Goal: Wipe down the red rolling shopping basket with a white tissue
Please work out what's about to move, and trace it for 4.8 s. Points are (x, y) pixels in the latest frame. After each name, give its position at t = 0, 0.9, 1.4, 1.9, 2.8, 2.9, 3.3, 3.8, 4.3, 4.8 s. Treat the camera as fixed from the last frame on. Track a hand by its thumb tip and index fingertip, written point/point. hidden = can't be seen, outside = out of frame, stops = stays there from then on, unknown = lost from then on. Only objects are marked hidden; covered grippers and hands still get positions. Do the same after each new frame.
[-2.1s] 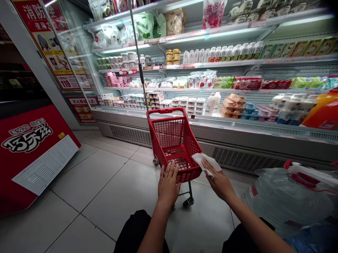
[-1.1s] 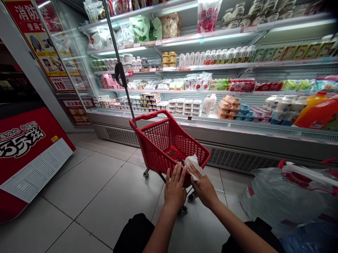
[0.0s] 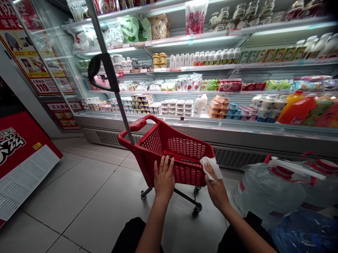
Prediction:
red rolling shopping basket: (170, 153) (165, 157) (165, 156) (164, 155) (161, 153) (161, 153) (161, 156) (163, 157) (166, 157) (169, 158)
white tissue: (211, 167) (200, 162) (202, 160) (176, 159) (168, 159) (168, 159) (182, 159) (147, 159) (151, 157) (185, 161)
left hand: (171, 174)/(174, 158) (166, 175)/(168, 157) (161, 176)/(162, 157) (165, 174)/(166, 156) (162, 172)/(161, 156) (161, 172)/(159, 155) (144, 170)/(141, 154) (140, 171)/(134, 156) (145, 173)/(144, 159) (145, 180)/(146, 162)
right hand: (206, 177)/(206, 163) (194, 170)/(194, 157) (199, 173)/(196, 160) (173, 170)/(170, 157) (164, 170)/(161, 157) (164, 172)/(160, 159) (179, 166)/(176, 155) (146, 173)/(140, 158) (149, 167)/(144, 154) (186, 171)/(181, 159)

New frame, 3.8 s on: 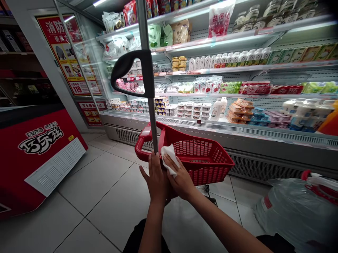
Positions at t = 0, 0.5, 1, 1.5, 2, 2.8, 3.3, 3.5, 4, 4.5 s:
red rolling shopping basket: (185, 157) (187, 157) (190, 159) (189, 155) (186, 154) (184, 151) (181, 151) (182, 149) (179, 147) (179, 146)
white tissue: (170, 157) (172, 156) (206, 164) (202, 162) (225, 160) (214, 158) (227, 162) (219, 168) (210, 168) (206, 171)
left hand: (162, 168)/(158, 154) (166, 171)/(166, 157) (166, 178)/(168, 160) (193, 175)/(194, 159) (191, 170)/(190, 156) (192, 170)/(193, 157) (187, 165)/(186, 151) (188, 160)/(183, 148) (181, 165)/(179, 153) (202, 172)/(193, 157)
right hand: (168, 171)/(163, 156) (171, 165)/(166, 153) (207, 175)/(201, 161) (201, 175)/(195, 161) (221, 169)/(216, 158) (212, 170)/(208, 157) (227, 167)/(219, 160) (218, 176)/(211, 163) (217, 183)/(208, 169) (212, 186)/(205, 170)

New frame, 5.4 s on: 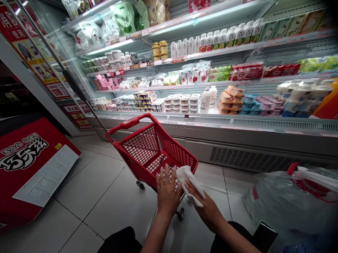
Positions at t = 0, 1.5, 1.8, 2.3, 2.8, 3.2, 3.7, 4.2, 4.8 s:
red rolling shopping basket: (156, 154) (149, 156) (153, 157) (162, 158) (167, 158) (171, 156) (173, 154) (170, 153) (167, 155)
white tissue: (189, 181) (188, 163) (178, 162) (201, 158) (172, 161) (184, 155) (160, 160) (166, 159) (185, 160)
left hand: (178, 183)/(175, 168) (159, 171)/(156, 159) (169, 173)/(164, 159) (158, 169)/(155, 158) (153, 178)/(159, 162) (142, 168)/(139, 156) (145, 167)/(142, 154) (155, 173)/(155, 158) (149, 174)/(152, 160)
right hand: (193, 200)/(187, 185) (189, 178)/(185, 165) (179, 177)/(175, 164) (198, 168)/(196, 156) (173, 176)/(168, 162) (182, 168)/(180, 155) (161, 175)/(154, 160) (166, 172)/(160, 159) (186, 170)/(181, 158)

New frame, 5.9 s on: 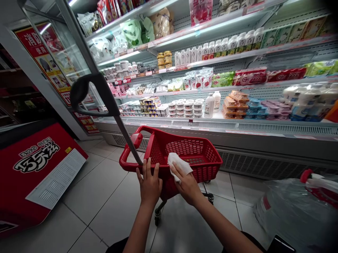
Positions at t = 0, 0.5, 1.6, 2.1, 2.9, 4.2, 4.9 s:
red rolling shopping basket: (173, 157) (171, 157) (168, 156) (164, 156) stops
white tissue: (179, 164) (196, 164) (182, 170) (190, 179) (189, 182) (177, 191) (182, 174)
left hand: (157, 177)/(159, 164) (170, 178)/(171, 161) (171, 177)/(173, 163) (175, 178)/(166, 166) (168, 185)/(162, 168) (161, 184)/(160, 171) (163, 189)/(163, 174)
right hand: (178, 179)/(170, 165) (193, 172)/(188, 161) (182, 183)/(175, 170) (199, 194)/(186, 182) (200, 196)/(185, 185) (187, 207)/(171, 199) (193, 181)/(179, 174)

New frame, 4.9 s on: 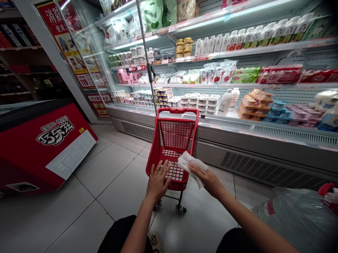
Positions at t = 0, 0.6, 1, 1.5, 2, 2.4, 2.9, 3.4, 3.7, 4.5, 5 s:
red rolling shopping basket: (173, 148) (167, 146) (165, 148) (167, 150) (175, 151) (188, 150) (205, 153) (216, 155) (225, 158) stops
white tissue: (191, 165) (170, 160) (173, 155) (159, 175) (186, 156) (211, 150) (247, 153) (245, 164) (263, 168) (285, 165) (250, 171)
left hand: (170, 176)/(171, 163) (171, 177)/(165, 165) (158, 181)/(156, 168) (155, 180)/(142, 168) (162, 179)/(158, 165) (168, 173)/(167, 160) (189, 169)/(188, 155) (214, 175)/(218, 161) (216, 174)/(222, 160) (214, 173)/(223, 160) (213, 175)/(222, 160)
right hand: (201, 174)/(188, 165) (181, 174)/(168, 165) (182, 159)/(170, 155) (164, 183)/(153, 178) (196, 160)/(185, 155) (222, 159)/(209, 148) (264, 174)/(247, 151) (257, 183)/(244, 162) (278, 189)/(260, 166) (309, 189)/(296, 162) (269, 188)/(254, 167)

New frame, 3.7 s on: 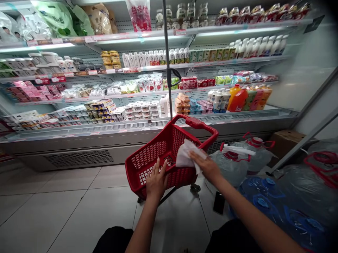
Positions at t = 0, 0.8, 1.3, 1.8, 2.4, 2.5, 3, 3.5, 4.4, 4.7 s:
red rolling shopping basket: (167, 157) (169, 158) (168, 157) (169, 156) (171, 154) (171, 155) (172, 154) (168, 155) (172, 153) (173, 153)
white tissue: (190, 154) (199, 147) (184, 159) (174, 166) (174, 164) (168, 170) (188, 153) (189, 149) (194, 147) (195, 145)
left hand: (166, 174)/(166, 160) (164, 174)/(166, 160) (164, 176)/(165, 160) (167, 176)/(165, 159) (161, 180)/(159, 165) (159, 181)/(158, 165) (157, 179)/(160, 163) (158, 181)/(161, 165) (152, 177)/(151, 165) (148, 179)/(148, 168)
right hand: (201, 164)/(187, 154) (212, 156)/(201, 143) (197, 167)/(184, 156) (180, 178)/(168, 167) (184, 176)/(171, 164) (175, 181)/(162, 172) (196, 166)/(185, 153) (201, 156)/(189, 148) (203, 157)/(194, 145) (200, 156)/(193, 143)

